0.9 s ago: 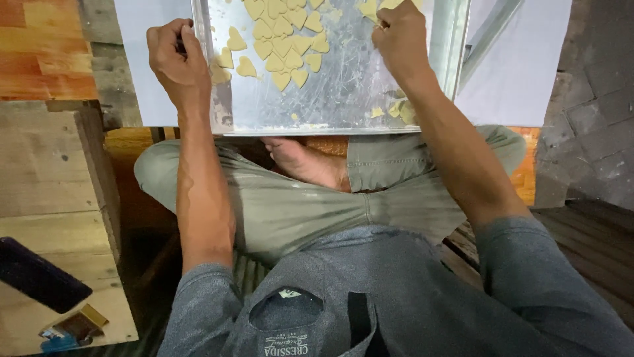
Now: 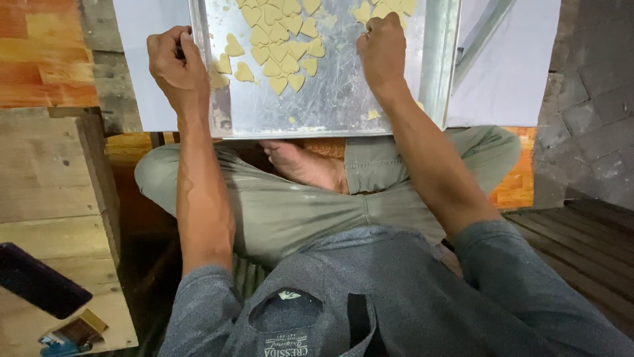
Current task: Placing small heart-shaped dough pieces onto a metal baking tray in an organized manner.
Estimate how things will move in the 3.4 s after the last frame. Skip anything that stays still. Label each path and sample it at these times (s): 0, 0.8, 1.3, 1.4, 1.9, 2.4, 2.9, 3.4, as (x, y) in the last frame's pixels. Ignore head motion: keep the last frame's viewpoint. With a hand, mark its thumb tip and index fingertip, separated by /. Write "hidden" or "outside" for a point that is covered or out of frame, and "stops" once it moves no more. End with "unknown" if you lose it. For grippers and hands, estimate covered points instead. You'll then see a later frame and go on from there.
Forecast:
right hand: (367, 37)/(367, 31) (369, 34)/(372, 29) (369, 40)/(368, 26) (367, 40)/(367, 31) (358, 40)/(355, 31) (355, 41)/(350, 23) (361, 43)/(363, 23) (359, 43)/(358, 26)

